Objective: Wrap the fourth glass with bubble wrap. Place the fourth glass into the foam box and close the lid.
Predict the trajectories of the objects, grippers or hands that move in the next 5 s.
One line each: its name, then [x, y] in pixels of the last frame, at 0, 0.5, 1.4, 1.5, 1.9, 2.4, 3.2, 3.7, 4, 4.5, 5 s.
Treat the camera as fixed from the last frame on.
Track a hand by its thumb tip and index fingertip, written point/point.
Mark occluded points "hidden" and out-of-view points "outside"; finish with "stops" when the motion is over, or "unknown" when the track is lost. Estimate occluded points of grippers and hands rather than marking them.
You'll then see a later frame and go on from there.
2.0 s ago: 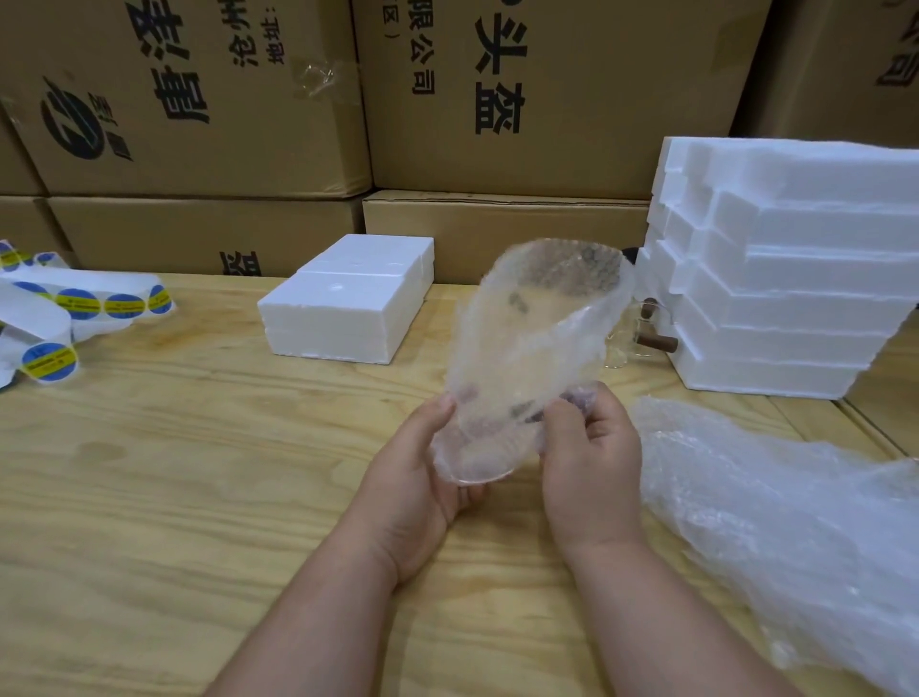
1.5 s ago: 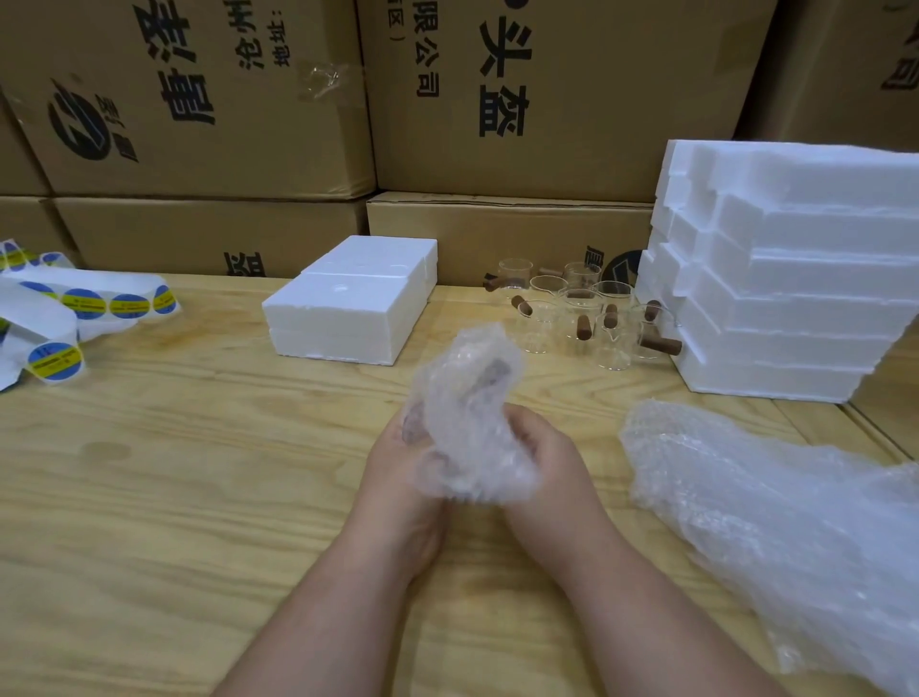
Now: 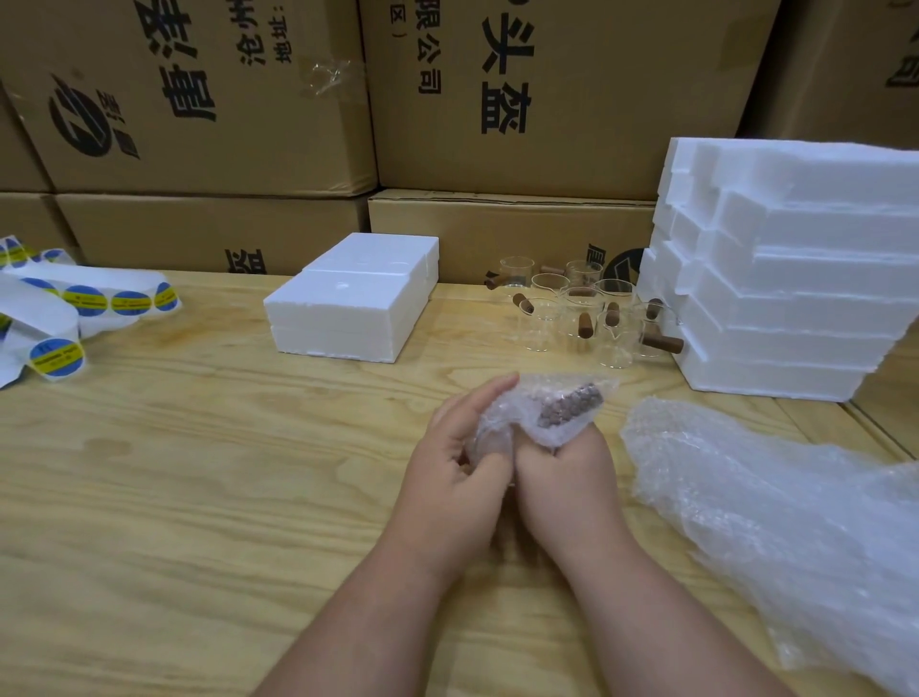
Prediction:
bubble-wrapped glass cup with wooden handle: [528, 420] [487, 416] [538, 429] [533, 428] [509, 434] [509, 448] stops
white foam box lid: [824, 174] [824, 174] [824, 174] [824, 174] [824, 174] [824, 174] [808, 185] [803, 183] [804, 187] [627, 134] [384, 327]
left hand: [506, 442]/[523, 372] [466, 436]/[463, 388] [545, 504]/[539, 394] [539, 500]/[538, 396] [535, 462]/[513, 432] [458, 399]/[462, 372] [404, 387]/[441, 376] [406, 390]/[446, 378] [410, 389]/[447, 376] [413, 390]/[437, 363] [358, 380]/[349, 379]
right hand: [505, 430]/[498, 427] [480, 439]/[473, 404] [519, 459]/[490, 427] [514, 451]/[489, 422] [520, 405]/[554, 359] [435, 357]/[455, 265] [802, 275]/[825, 168] [815, 253]/[813, 168] [818, 241]/[817, 166] [642, 225]/[614, 207] [572, 281]/[559, 199]

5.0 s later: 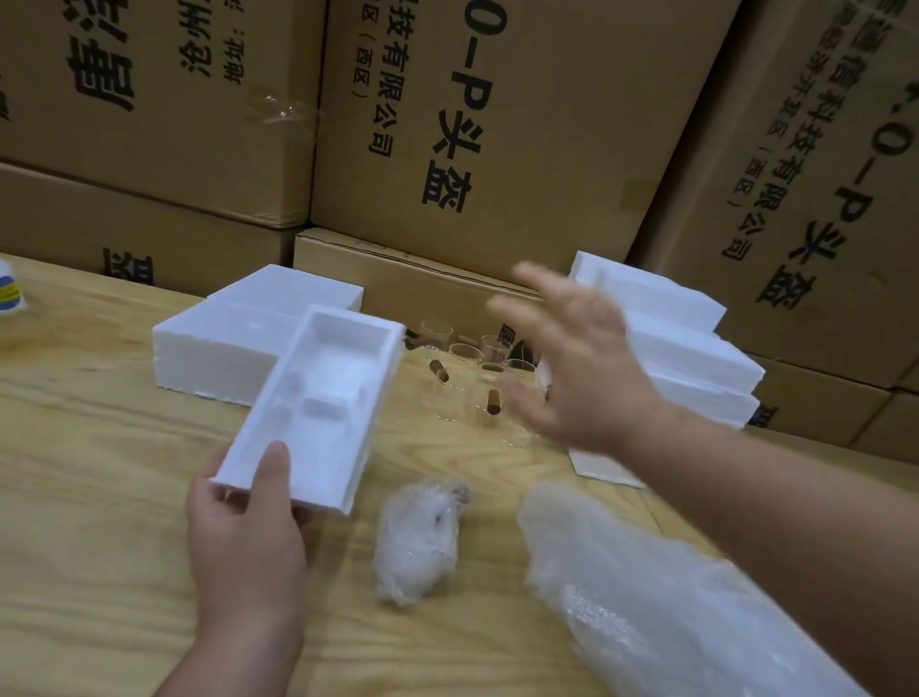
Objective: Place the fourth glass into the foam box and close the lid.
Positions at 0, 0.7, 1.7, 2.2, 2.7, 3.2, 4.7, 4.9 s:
bubble-wrapped glass cup with wooden handle: [419, 539] [419, 539] [361, 462] [436, 506] [463, 525] [457, 532] [438, 534] [468, 549]
white foam box lid: [316, 407] [315, 512] [315, 512] [315, 512] [315, 512] [315, 512] [315, 512] [335, 510]
white foam box base: [696, 356] [682, 300] [494, 521] [472, 572] [486, 554] [495, 556] [488, 589] [488, 589]
left hand: [264, 447]/[253, 442] [418, 510]/[395, 456] [405, 493]/[320, 429] [444, 539]/[419, 485] [454, 552]/[456, 521] [483, 602]/[430, 541] [323, 486]/[248, 415] [343, 496]/[231, 426]
right hand: [498, 378]/[496, 302] [617, 323]/[625, 322] [448, 551]/[444, 544] [470, 464]/[481, 478] [552, 489]/[539, 470] [571, 510]/[560, 491] [409, 521]/[398, 478] [434, 488]/[430, 448]

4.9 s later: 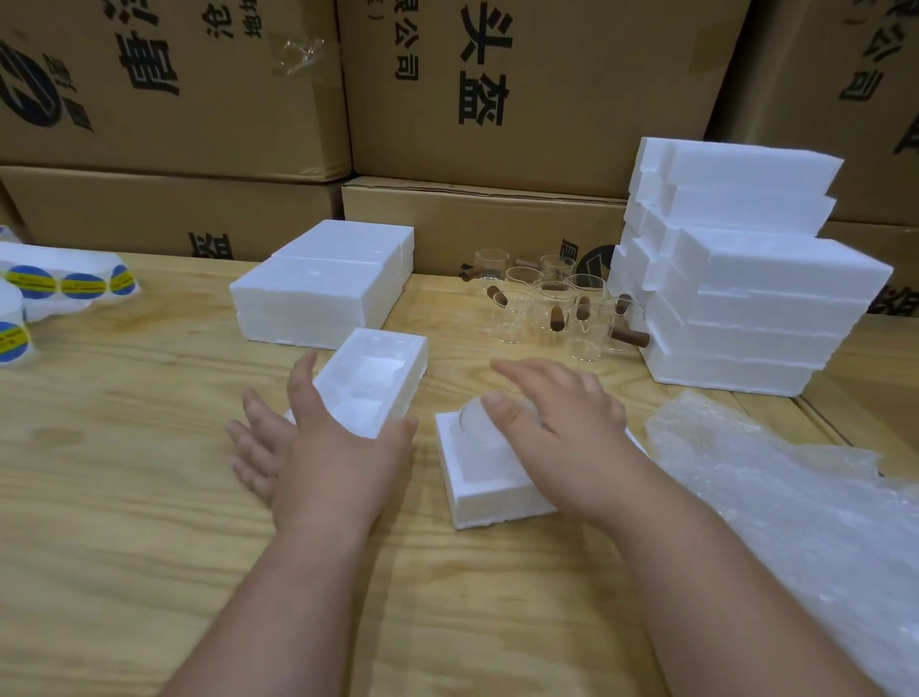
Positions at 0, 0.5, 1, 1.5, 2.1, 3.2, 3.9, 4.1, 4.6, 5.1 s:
white foam box lid: [366, 385] [475, 335] [491, 335] [501, 311] [517, 341] [546, 409] [537, 417] [462, 395] [315, 366] [266, 339]
white foam box base: [534, 467] [534, 467] [534, 467] [534, 467] [534, 467] [560, 488] [555, 486] [471, 468] [306, 426] [252, 389]
left hand: [407, 410]/[299, 355] [465, 421]/[403, 326] [472, 430]/[415, 319] [418, 380]/[428, 361] [480, 437]/[424, 357] [483, 491]/[471, 390] [518, 478]/[481, 399] [417, 444]/[426, 379] [444, 403]/[383, 354] [347, 376]/[309, 327]
right hand: [487, 389]/[484, 357] [591, 298]/[577, 300] [587, 302]/[584, 305] [576, 335]/[581, 300] [621, 291]/[579, 331] [618, 371]/[611, 372] [596, 365]/[593, 352] [530, 399]/[523, 350] [451, 400]/[406, 410] [432, 420]/[423, 402]

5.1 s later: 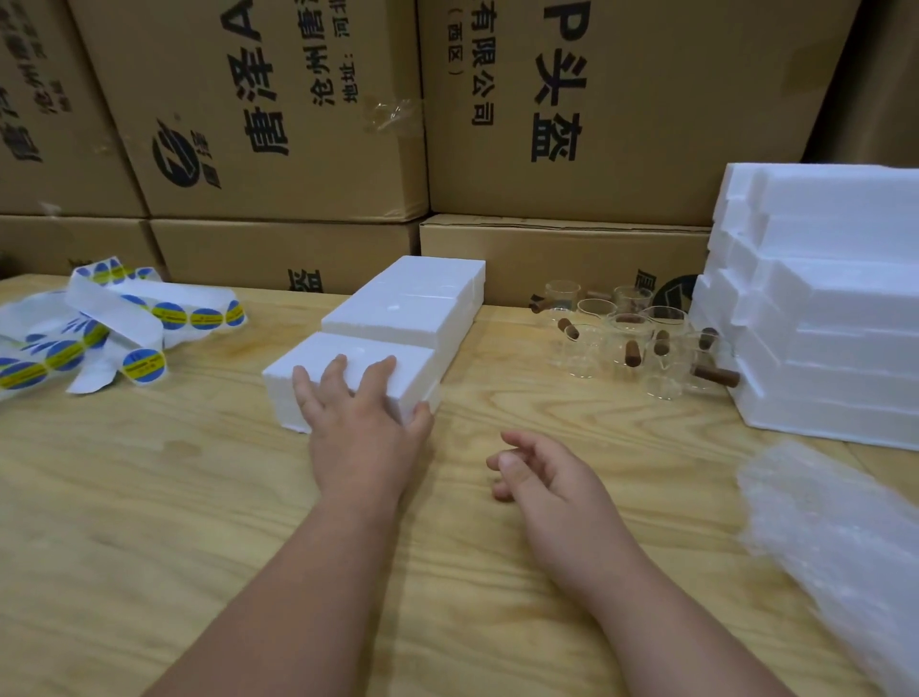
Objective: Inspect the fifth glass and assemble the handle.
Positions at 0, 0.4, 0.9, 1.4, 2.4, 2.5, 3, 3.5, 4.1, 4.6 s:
glass cup with wooden handle: [668, 371] [668, 371] [668, 371] [669, 366] [579, 454] [570, 447] [527, 403] [533, 416] [556, 412] [563, 408]
left hand: [421, 407]/[388, 360] [411, 386]/[377, 345] [484, 449]/[461, 371] [589, 492]/[593, 468] [596, 493]/[573, 406] [593, 484]/[566, 406] [533, 423]/[501, 390] [508, 402]/[508, 395] [523, 423]/[509, 403] [545, 410]/[561, 401]
right hand: [503, 458]/[494, 438] [503, 474]/[498, 432] [590, 431]/[585, 412] [650, 399]/[660, 366] [594, 452]/[582, 451] [598, 435]/[579, 424] [573, 419]/[579, 404] [554, 427]/[561, 412] [541, 435]/[579, 406] [565, 425]/[596, 405]

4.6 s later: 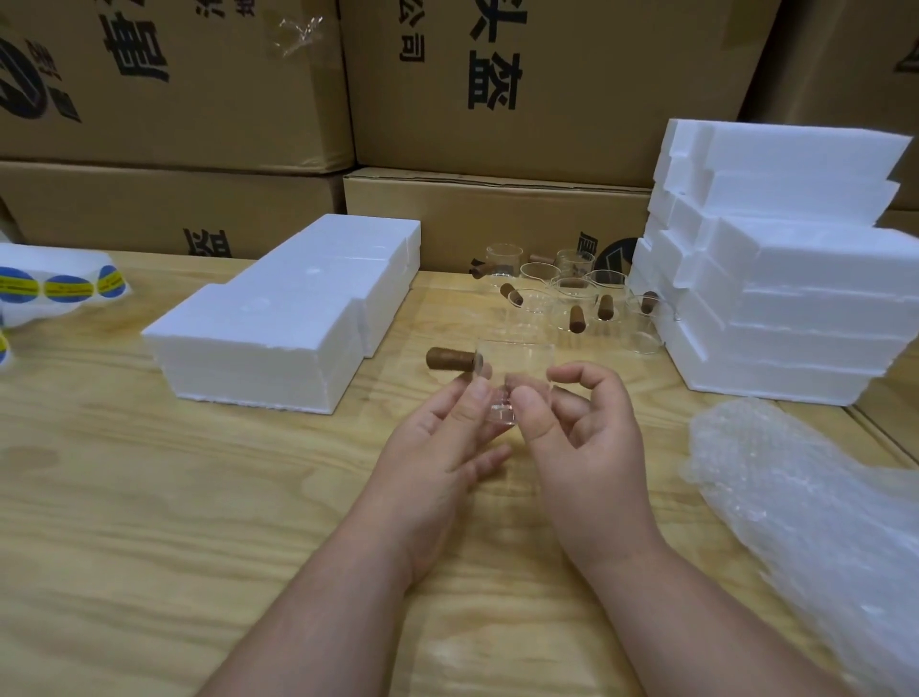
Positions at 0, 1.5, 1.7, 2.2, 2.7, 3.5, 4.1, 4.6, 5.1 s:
glass cup with wooden handle: [513, 382] [487, 380] [485, 381] [497, 383] [506, 385] [536, 421] [491, 388] [502, 394] [501, 407]
left hand: [492, 385]/[509, 373] [494, 399]/[472, 365] [496, 401]/[467, 367] [479, 397]/[459, 358] [526, 418]/[483, 349] [545, 459]/[538, 381] [521, 423]/[468, 350] [450, 365]/[497, 392] [465, 372]/[496, 446]
right hand: [516, 401]/[549, 376] [520, 396]/[513, 377] [492, 404]/[504, 379] [532, 385]/[523, 383] [514, 394]/[501, 376] [580, 354]/[544, 396] [536, 379]/[517, 374] [475, 432]/[510, 365] [525, 384]/[530, 410]

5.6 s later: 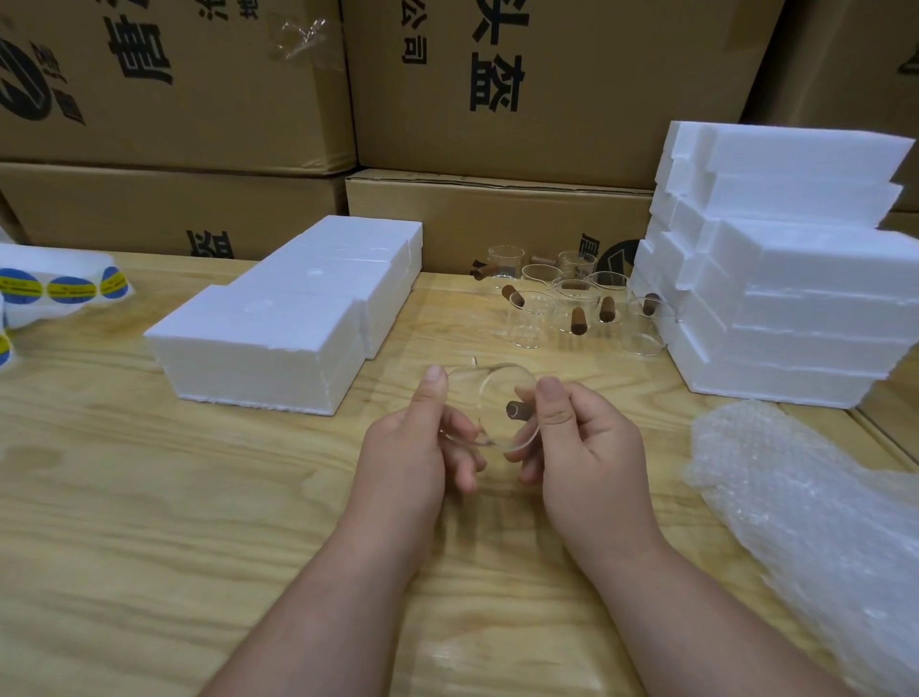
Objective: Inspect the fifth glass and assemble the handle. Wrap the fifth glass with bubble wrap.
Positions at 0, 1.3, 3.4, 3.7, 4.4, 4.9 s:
glass cup with wooden handle: [488, 408] [515, 410] hidden hidden [542, 456] [543, 447]
clear bubble wrap pouch: hidden hidden [819, 366] [501, 399] [460, 460] [446, 417]
left hand: [434, 362]/[478, 436] [494, 385]/[465, 356] [746, 322]/[738, 328] [413, 391]/[411, 393] [388, 536]/[451, 495] [448, 476]/[459, 405]
right hand: [548, 376]/[513, 409] [574, 380]/[523, 396] unknown

